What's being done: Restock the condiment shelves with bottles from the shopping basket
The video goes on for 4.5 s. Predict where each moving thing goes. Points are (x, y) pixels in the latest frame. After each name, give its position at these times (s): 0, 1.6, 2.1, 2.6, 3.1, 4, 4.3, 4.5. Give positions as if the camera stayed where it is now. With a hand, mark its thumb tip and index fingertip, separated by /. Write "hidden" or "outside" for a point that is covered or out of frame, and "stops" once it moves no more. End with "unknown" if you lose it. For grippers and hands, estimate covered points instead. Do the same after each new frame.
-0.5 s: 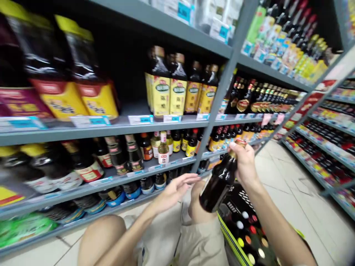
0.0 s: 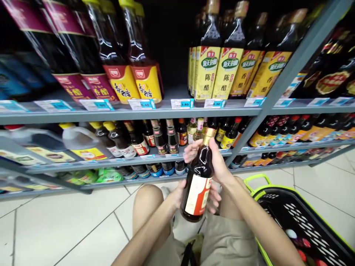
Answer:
dark vinegar bottle with red and cream label: (199, 181) (180, 172) (156, 173) (143, 155) (136, 148) stops
left hand: (183, 181)/(212, 190) (164, 174)/(187, 170) (156, 194)/(165, 170) (143, 168)/(138, 157) (143, 154)/(139, 147) stops
right hand: (211, 136)/(195, 145) (179, 138)/(181, 143) (137, 140)/(149, 143) unknown

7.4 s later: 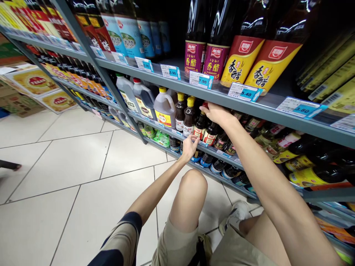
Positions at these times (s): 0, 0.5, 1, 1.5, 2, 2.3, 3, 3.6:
left hand: (199, 138)/(197, 138) (207, 110)/(202, 103) (210, 108)/(204, 111) (209, 109)/(204, 109) (198, 141)/(199, 140) (197, 141)/(199, 140) (196, 141)/(195, 140) (194, 135)/(192, 133)
right hand: (200, 108)/(203, 107) (215, 116)/(214, 109) (215, 114)/(216, 110) (216, 115)/(217, 107) (211, 150)/(211, 147) (209, 147)/(208, 146) unknown

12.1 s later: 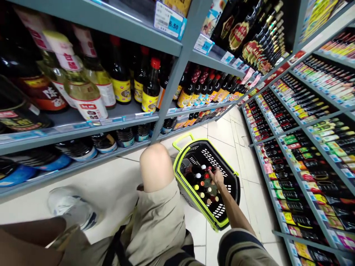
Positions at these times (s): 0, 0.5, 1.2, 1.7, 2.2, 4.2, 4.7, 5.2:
dark bottle with yellow label and red patterned neck: (211, 176) (215, 174) (215, 147) (49, 149) (76, 155) (77, 156) (84, 156) (84, 156)
right hand: (210, 170)/(214, 168) (213, 167)/(216, 170) (279, 83)/(272, 104) (68, 127)/(70, 121) (74, 142)/(73, 142) (82, 142)/(92, 154) (86, 143)/(98, 154) (86, 144)/(97, 154)

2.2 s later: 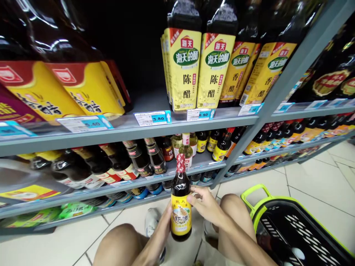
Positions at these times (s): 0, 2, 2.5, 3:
right hand: (184, 198)/(180, 193) (186, 197)/(187, 204) (187, 197)/(190, 205) (188, 199)/(190, 205)

